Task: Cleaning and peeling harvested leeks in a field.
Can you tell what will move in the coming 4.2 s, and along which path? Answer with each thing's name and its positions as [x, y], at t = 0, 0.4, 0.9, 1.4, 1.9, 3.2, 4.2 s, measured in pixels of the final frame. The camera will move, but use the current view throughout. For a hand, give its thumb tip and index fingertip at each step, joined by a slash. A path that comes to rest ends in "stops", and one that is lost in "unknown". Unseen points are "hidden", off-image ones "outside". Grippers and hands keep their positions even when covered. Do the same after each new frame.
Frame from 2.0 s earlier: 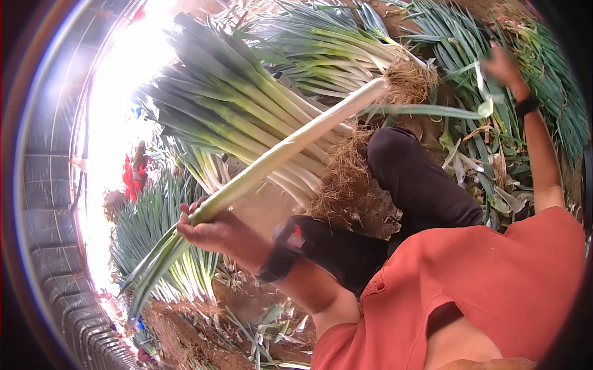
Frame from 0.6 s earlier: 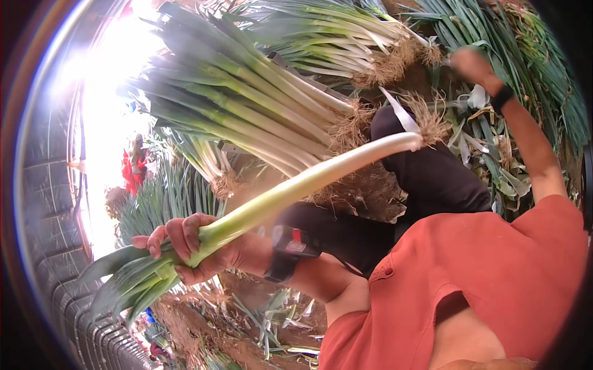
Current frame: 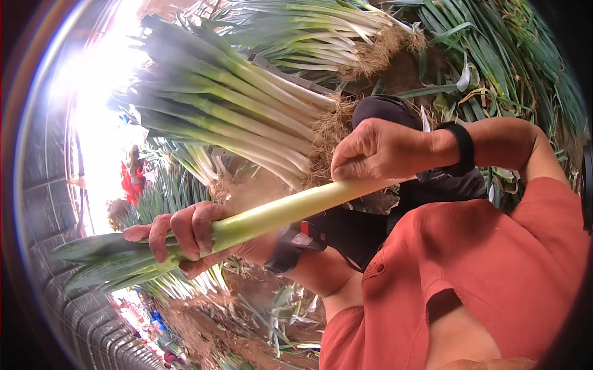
long leek with roots: [273, 215] [278, 212] [287, 215] [275, 214] [220, 149] [245, 127] [252, 107]
left hand: [190, 273]/[130, 232] [193, 266]/[148, 238] [188, 267]/[136, 225] [180, 261]/[140, 224] [144, 131]/[141, 129] [189, 88]/[191, 97] [187, 72]/[190, 89]
right hand: [342, 177]/[339, 179] [359, 183]/[349, 185] [391, 108]/[388, 121] [446, 83]/[435, 59] [346, 176]/[323, 147] [215, 92]/[218, 76] [291, 125]/[281, 112]

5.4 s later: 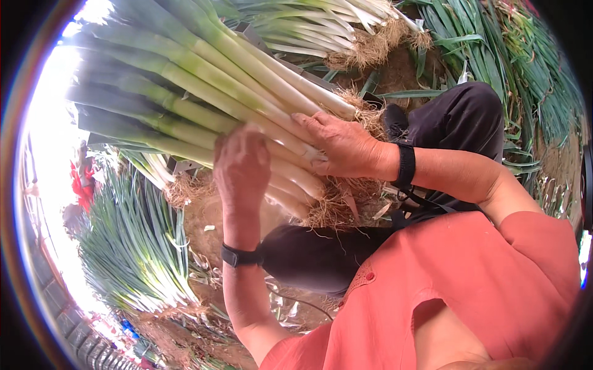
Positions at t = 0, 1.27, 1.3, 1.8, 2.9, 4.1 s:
long leek with roots: [222, 100] [217, 92] [215, 93] [207, 100] [245, 87] [244, 87]
left hand: [259, 140]/[251, 126] [273, 155]/[268, 145] [268, 154]/[262, 144] [163, 78]/[140, 85] [191, 66]/[140, 73] [192, 63]/[142, 68]
right hand: [316, 161]/[297, 115] [313, 159]/[297, 117] [313, 159]/[298, 117] [316, 157]/[298, 118] [335, 144]/[336, 139] [332, 149]/[346, 144]

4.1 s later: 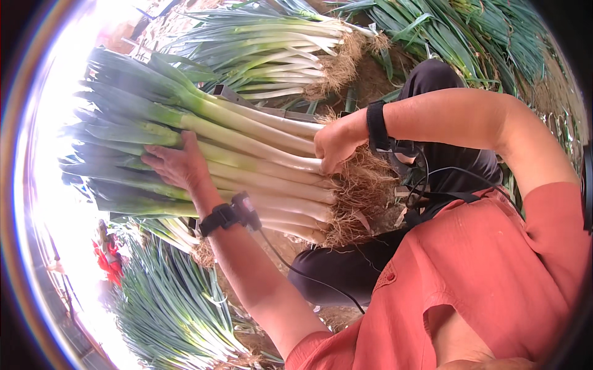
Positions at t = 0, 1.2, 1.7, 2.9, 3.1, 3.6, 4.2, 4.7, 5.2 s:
long leek with roots: [236, 141] [234, 141] [238, 145] [247, 147] [243, 147] [236, 150] [239, 145] [239, 150] [234, 149]
left hand: [186, 130]/[144, 143] [188, 110]/[180, 108] [190, 133]/[180, 109] [180, 124]/[177, 111] [180, 120]/[177, 112] [176, 121]/[173, 114] [180, 113]/[170, 95] [181, 117]/[173, 103] [180, 116]/[172, 102]
right hand: [329, 172]/[340, 163] [331, 175]/[332, 174] [329, 175]/[333, 166] [339, 169]/[336, 162] [339, 171]/[337, 165] [198, 104]/[193, 85] [193, 113]/[186, 107] [192, 100]/[191, 99] [193, 120]/[195, 86]

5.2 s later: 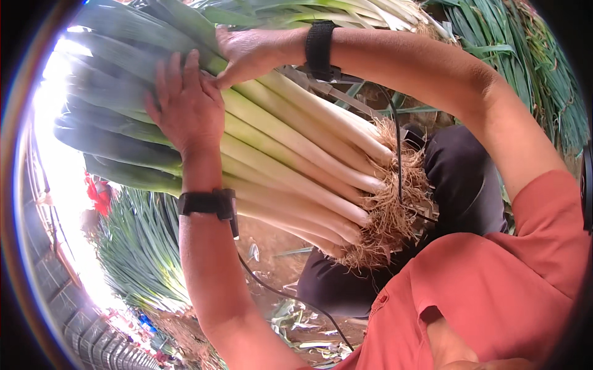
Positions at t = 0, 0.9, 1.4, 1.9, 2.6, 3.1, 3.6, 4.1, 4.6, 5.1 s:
long leek with roots: [267, 127] [298, 152] [293, 150] [295, 149] [299, 147] [297, 143] [298, 162] stops
right hand: [221, 80]/[231, 32] [382, 210]/[373, 206] [383, 200]/[378, 194] [361, 197]/[338, 178] [351, 181]/[347, 170] [351, 171]/[348, 159] [345, 168]/[353, 152] [365, 146]/[375, 141] [366, 162]/[377, 153] [377, 206]/[382, 197]

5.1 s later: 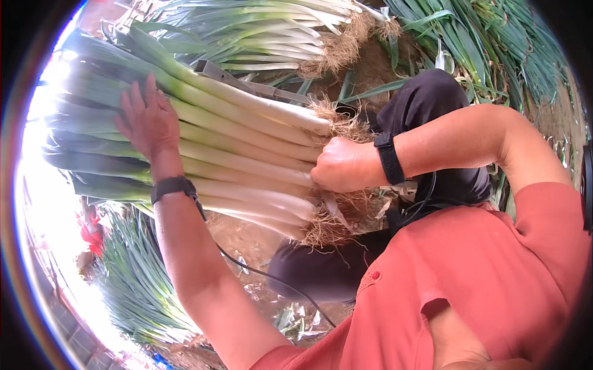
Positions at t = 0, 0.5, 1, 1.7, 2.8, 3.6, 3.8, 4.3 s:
left hand: [158, 91]/[153, 72] [157, 94]/[151, 73] [142, 160]/[140, 156] [176, 150]/[164, 158] [297, 200]/[294, 186] [233, 179]/[191, 187] [245, 211]/[240, 211] [240, 210]/[247, 205]
right hand: [330, 184]/[333, 175] [309, 185]/[309, 174] [313, 174]/[310, 169] [310, 179]/[309, 171] stops

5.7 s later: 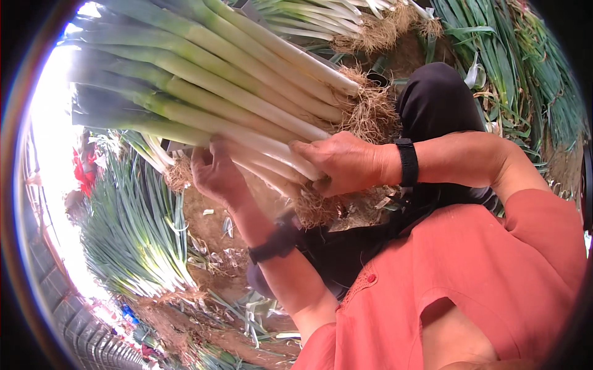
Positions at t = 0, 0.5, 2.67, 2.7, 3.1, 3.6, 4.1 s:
left hand: [214, 136]/[206, 133] [217, 133]/[203, 140] [277, 140]/[275, 122] [277, 140]/[275, 122] [290, 146]/[277, 127] [285, 139]/[283, 132] [285, 129]/[282, 115]
right hand: [319, 182]/[304, 152] [308, 185]/[291, 146] [303, 139]/[282, 106] [302, 140]/[282, 106] [304, 146]/[279, 107] [310, 148]/[281, 110] [302, 152]/[299, 128]

